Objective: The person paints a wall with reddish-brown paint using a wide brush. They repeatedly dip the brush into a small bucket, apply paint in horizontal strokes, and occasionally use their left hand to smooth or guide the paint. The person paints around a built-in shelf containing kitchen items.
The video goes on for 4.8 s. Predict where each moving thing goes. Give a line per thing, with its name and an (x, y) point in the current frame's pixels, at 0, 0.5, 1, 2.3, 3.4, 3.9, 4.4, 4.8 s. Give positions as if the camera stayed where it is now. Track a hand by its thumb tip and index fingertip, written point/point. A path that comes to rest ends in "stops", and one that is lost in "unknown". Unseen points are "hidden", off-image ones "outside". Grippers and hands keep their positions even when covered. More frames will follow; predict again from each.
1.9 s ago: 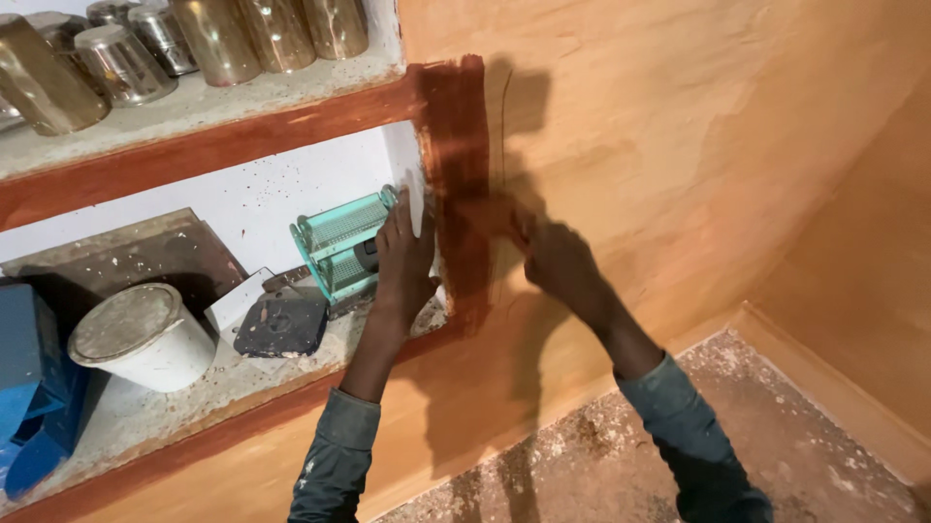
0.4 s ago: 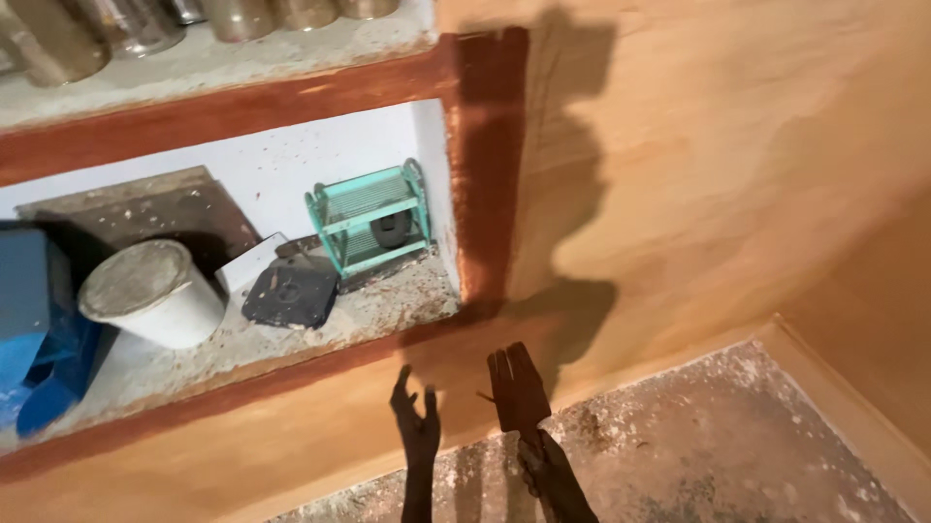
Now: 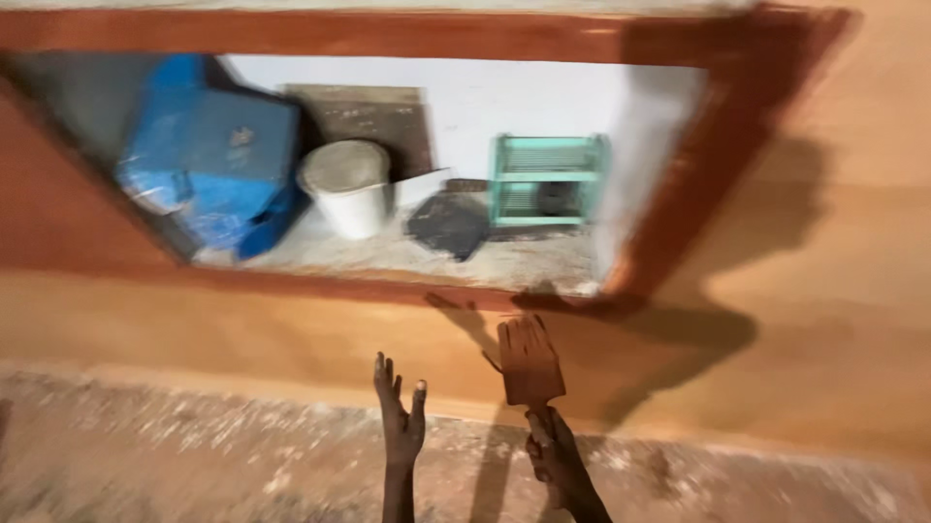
wide paint brush: (534, 384) (352, 392) (240, 408) outside outside (13, 392) (78, 400) (94, 403)
left hand: (420, 381)/(384, 355) (257, 455)/(175, 442) (161, 492)/(72, 488) outside outside (2, 410)/outside (51, 414)/(44, 390) (65, 429)/(65, 399)
right hand: (539, 419)/(528, 417) (362, 431)/(359, 419) (267, 450)/(256, 432) outside outside (15, 399)/(19, 396) (89, 398)/(85, 395) (103, 399)/(104, 396)

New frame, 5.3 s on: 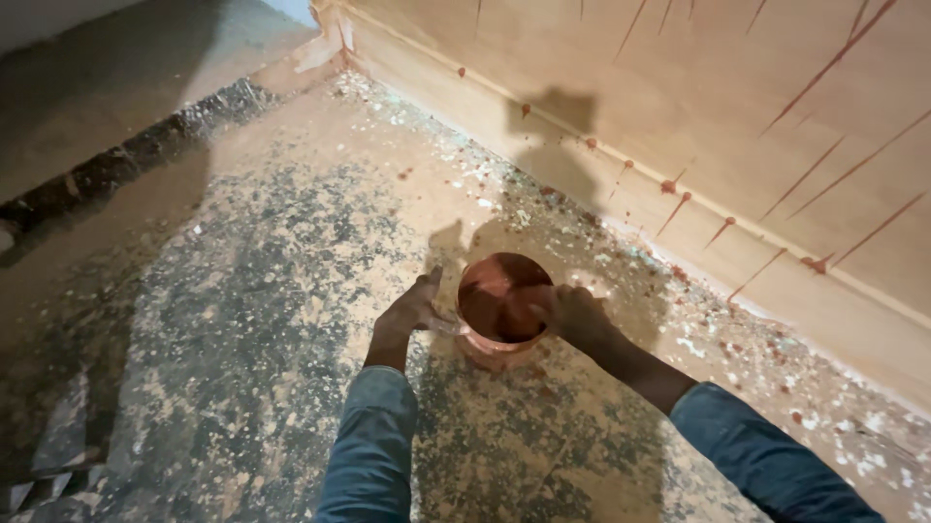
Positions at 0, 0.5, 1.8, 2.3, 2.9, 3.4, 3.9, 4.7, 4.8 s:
wide paint brush: (527, 307) (540, 297) (538, 304) (572, 328) (545, 302) (524, 289) (519, 294) (718, 257) (782, 253)
left hand: (459, 331)/(444, 264) (451, 345)/(438, 273) (480, 314)/(468, 273) (475, 296)/(462, 274) (464, 270)/(445, 259) (489, 334)/(476, 243) (472, 340)/(453, 267) (572, 247)/(562, 187) (612, 235)/(613, 171)
right hand: (545, 314)/(537, 303) (581, 311)/(557, 292) (572, 331)/(562, 320) (611, 345)/(603, 345) (575, 329)/(558, 313) (560, 305)/(542, 299) (536, 298)/(542, 301) (752, 310)/(756, 277) (811, 316)/(816, 286)

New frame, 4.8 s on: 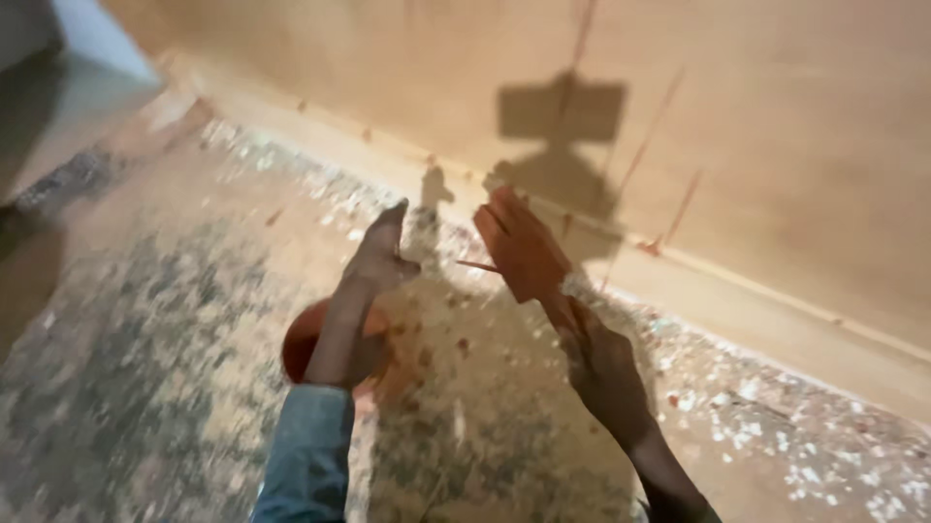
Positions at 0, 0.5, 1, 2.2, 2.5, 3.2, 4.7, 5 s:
wide paint brush: (535, 270) (739, 191) (816, 68) (847, 120) (814, 155) (921, 218) (737, 193) (767, 212)
left hand: (416, 267)/(404, 203) (608, 141)/(595, 74) (614, 108)/(598, 75) (660, 157)/(636, 90) (668, 157)/(661, 98) (653, 175)/(643, 95) (640, 173)/(643, 94) (629, 182)/(632, 96)
right hand: (565, 332)/(572, 299) (741, 279)/(757, 258) (817, 140)/(834, 174) (824, 167)/(809, 155) (804, 189)/(786, 202) (870, 251)/(857, 255) (707, 230)/(700, 245) (738, 244)/(733, 256)

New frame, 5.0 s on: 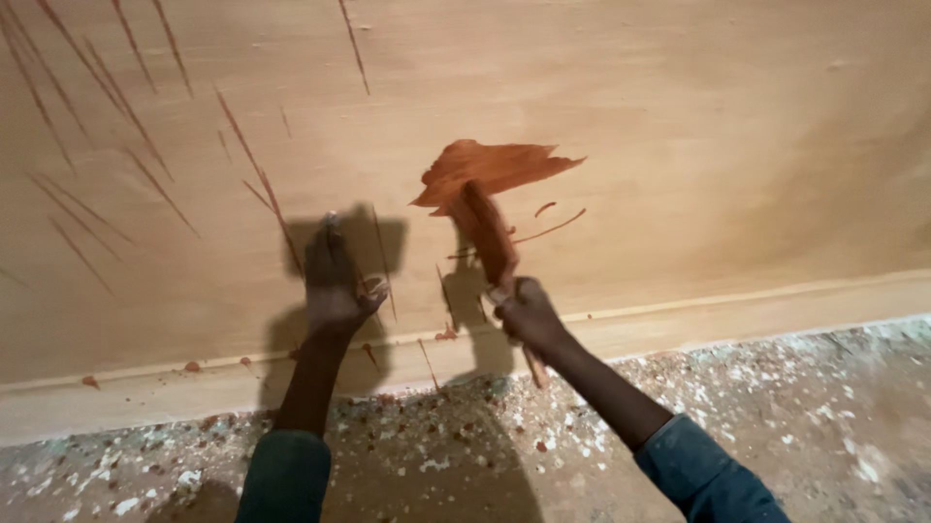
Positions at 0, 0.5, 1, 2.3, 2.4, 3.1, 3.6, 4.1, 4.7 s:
wide paint brush: (499, 256) (673, 231) (486, 238) (600, 241) (562, 240) (538, 251) (617, 253) (471, 282) (627, 268)
left hand: (386, 283)/(339, 217) (467, 286)/(431, 211) (417, 294)/(362, 216) (437, 286)/(415, 217) (425, 286)/(402, 216) (400, 292)/(379, 230) (423, 286)/(404, 220) (397, 287)/(377, 234) (422, 285)/(408, 220)
right hand: (496, 291)/(499, 301) (636, 249)/(638, 265) (481, 270)/(486, 283) (582, 267)/(590, 282) (548, 267)/(556, 283) (533, 279)/(543, 300) (588, 278)/(591, 294) (474, 311)/(476, 323) (610, 293)/(613, 308)

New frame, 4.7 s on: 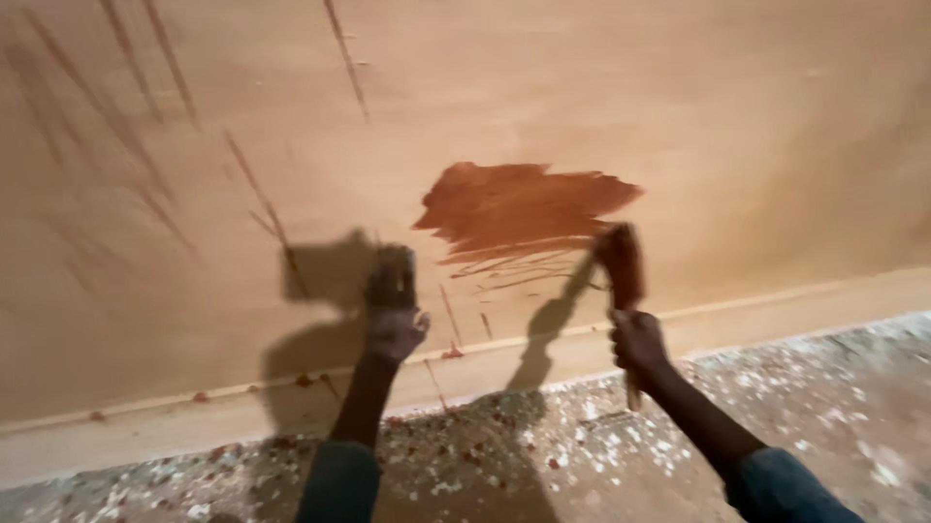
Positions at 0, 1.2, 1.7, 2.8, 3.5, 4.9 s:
wide paint brush: (626, 286) (512, 304) (618, 287) (579, 300) (555, 311) (584, 282)
left hand: (423, 313)/(406, 250) (391, 324)/(387, 257) (418, 310)/(411, 245) (413, 313)/(407, 243) (420, 313)/(407, 244) (401, 311)/(404, 246)
right hand: (610, 313)/(615, 327) (516, 332)/(523, 352) (593, 310)/(594, 326) (571, 330)/(571, 340) (535, 332)/(537, 343) (566, 311)/(573, 325)

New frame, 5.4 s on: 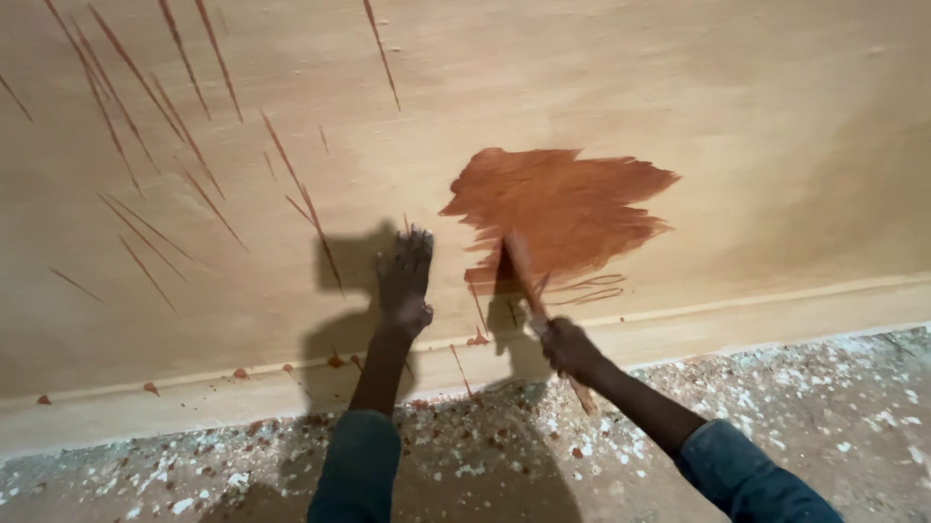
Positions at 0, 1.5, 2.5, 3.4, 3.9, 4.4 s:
wide paint brush: (531, 298) (507, 319) (673, 285) (603, 299) (629, 293) (519, 344)
right hand: (538, 319)/(547, 339) (525, 336)/(528, 349) (660, 296)/(656, 318) (601, 323)/(603, 347) (619, 308)/(618, 331) (526, 360)/(529, 361)

